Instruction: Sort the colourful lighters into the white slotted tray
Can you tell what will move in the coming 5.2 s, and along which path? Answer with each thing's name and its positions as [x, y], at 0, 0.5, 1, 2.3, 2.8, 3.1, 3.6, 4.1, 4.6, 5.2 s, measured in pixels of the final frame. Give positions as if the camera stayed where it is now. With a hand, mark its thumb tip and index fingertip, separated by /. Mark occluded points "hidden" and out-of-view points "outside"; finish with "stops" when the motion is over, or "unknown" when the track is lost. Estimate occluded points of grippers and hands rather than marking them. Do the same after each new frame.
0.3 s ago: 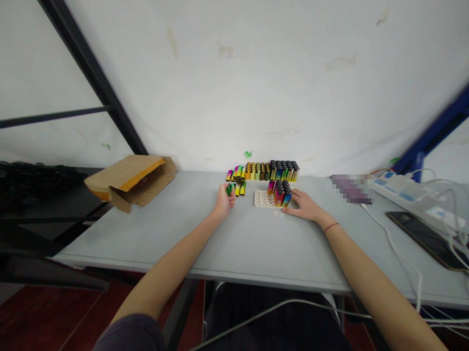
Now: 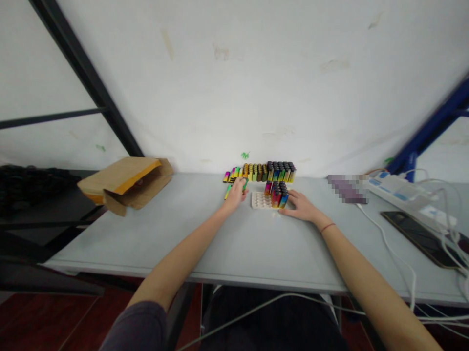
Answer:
green-gold lighter: [244, 186] [264, 188] [266, 188] [267, 190] [267, 190] [267, 190] [267, 190] [267, 190] [267, 190] hidden
green-gold lighter: [228, 192] [228, 192] [228, 192] [221, 179] [239, 183] [246, 184] [249, 185] [248, 184] [259, 185] [264, 192]
left hand: [244, 175]/[246, 183] [265, 187]/[266, 185] [268, 191]/[270, 185] [228, 178]/[224, 178] [237, 169]/[241, 184] [244, 173]/[247, 188] [247, 175]/[250, 190] [244, 172]/[248, 186] [265, 184]/[264, 183] [269, 194]/[270, 189]

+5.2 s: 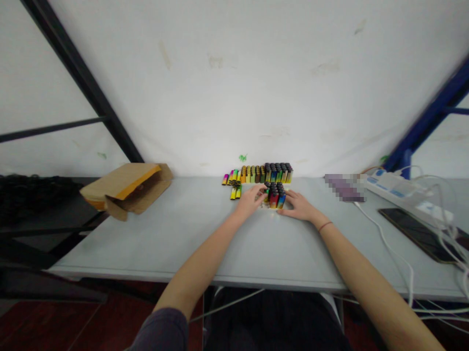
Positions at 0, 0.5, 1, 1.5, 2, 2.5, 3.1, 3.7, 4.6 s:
iridescent gold lighter: [233, 193] [233, 194] [224, 187] [232, 186] [239, 186] [240, 188] [242, 187] [266, 193] [266, 196]
left hand: [267, 195]/[269, 190] [234, 190]/[231, 192] [230, 189]/[228, 193] [224, 173]/[236, 182] [234, 172]/[239, 189] [234, 174]/[241, 190] [237, 176]/[243, 190] [274, 192]/[271, 193] [271, 197]/[270, 196]

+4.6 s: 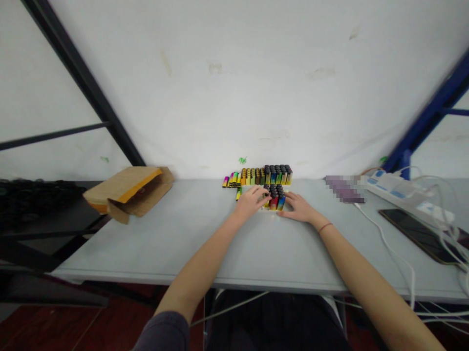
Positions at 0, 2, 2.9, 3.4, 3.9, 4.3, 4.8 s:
green-gold lighter: [238, 194] [238, 189] [237, 189] [257, 192] [266, 201] stops
left hand: [270, 199]/[269, 198] [233, 177]/[241, 191] [229, 178]/[238, 190] [267, 189]/[265, 191] [269, 200]/[268, 196] [269, 201]/[267, 196] [221, 190]/[221, 182]

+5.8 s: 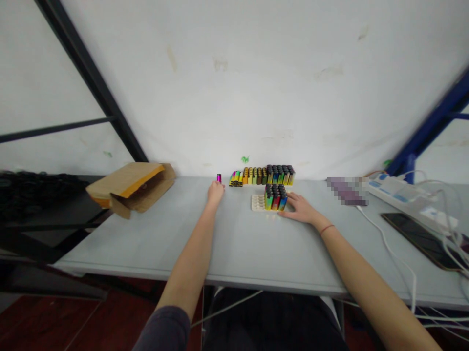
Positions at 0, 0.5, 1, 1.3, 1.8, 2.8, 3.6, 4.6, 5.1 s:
magenta-gold lighter: [219, 179] [238, 185] [245, 189] [242, 189] [243, 189] [247, 186] [260, 189] stops
left hand: [221, 183]/[224, 182] [235, 174]/[241, 182] [240, 173]/[246, 190] [240, 177]/[244, 190] [236, 180]/[245, 190] [247, 175]/[249, 182] [260, 191]/[263, 183] [235, 177]/[234, 179] [233, 178]/[232, 173]

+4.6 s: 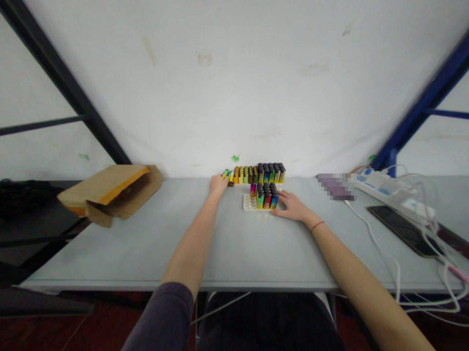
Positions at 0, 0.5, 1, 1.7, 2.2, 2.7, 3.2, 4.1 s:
magenta-gold lighter: hidden hidden hidden [208, 180] [207, 180] [207, 187] [207, 194] [214, 194]
green-gold lighter: hidden hidden hidden [215, 179] [214, 180] [214, 188] [213, 197] [223, 197]
green-gold lighter: hidden hidden [221, 180] [221, 179] [220, 180] [219, 188] [219, 197] [229, 195]
blue-gold lighter: hidden hidden [225, 177] [226, 179] [225, 180] [225, 188] [224, 198] [236, 194]

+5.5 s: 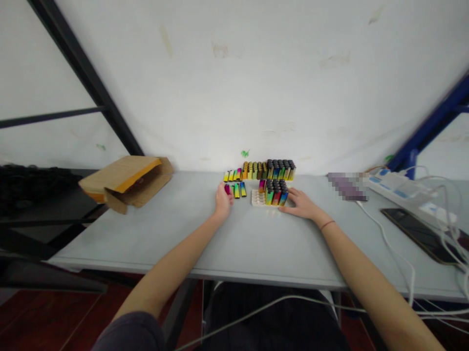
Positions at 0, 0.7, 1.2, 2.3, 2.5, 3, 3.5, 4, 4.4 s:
magenta-gold lighter: [227, 190] [239, 187] [257, 182] [262, 188] stops
green-gold lighter: [232, 190] [232, 190] [232, 190] [230, 195] [231, 191] [235, 182] [240, 182] [244, 186] [242, 185]
left hand: [223, 179]/[228, 192] [236, 175]/[240, 183] [258, 182]/[260, 179] [232, 191]/[229, 193] [233, 193]/[230, 194] [237, 174]/[238, 178] [235, 166]/[241, 181] [241, 175]/[244, 187] [239, 176]/[243, 188]

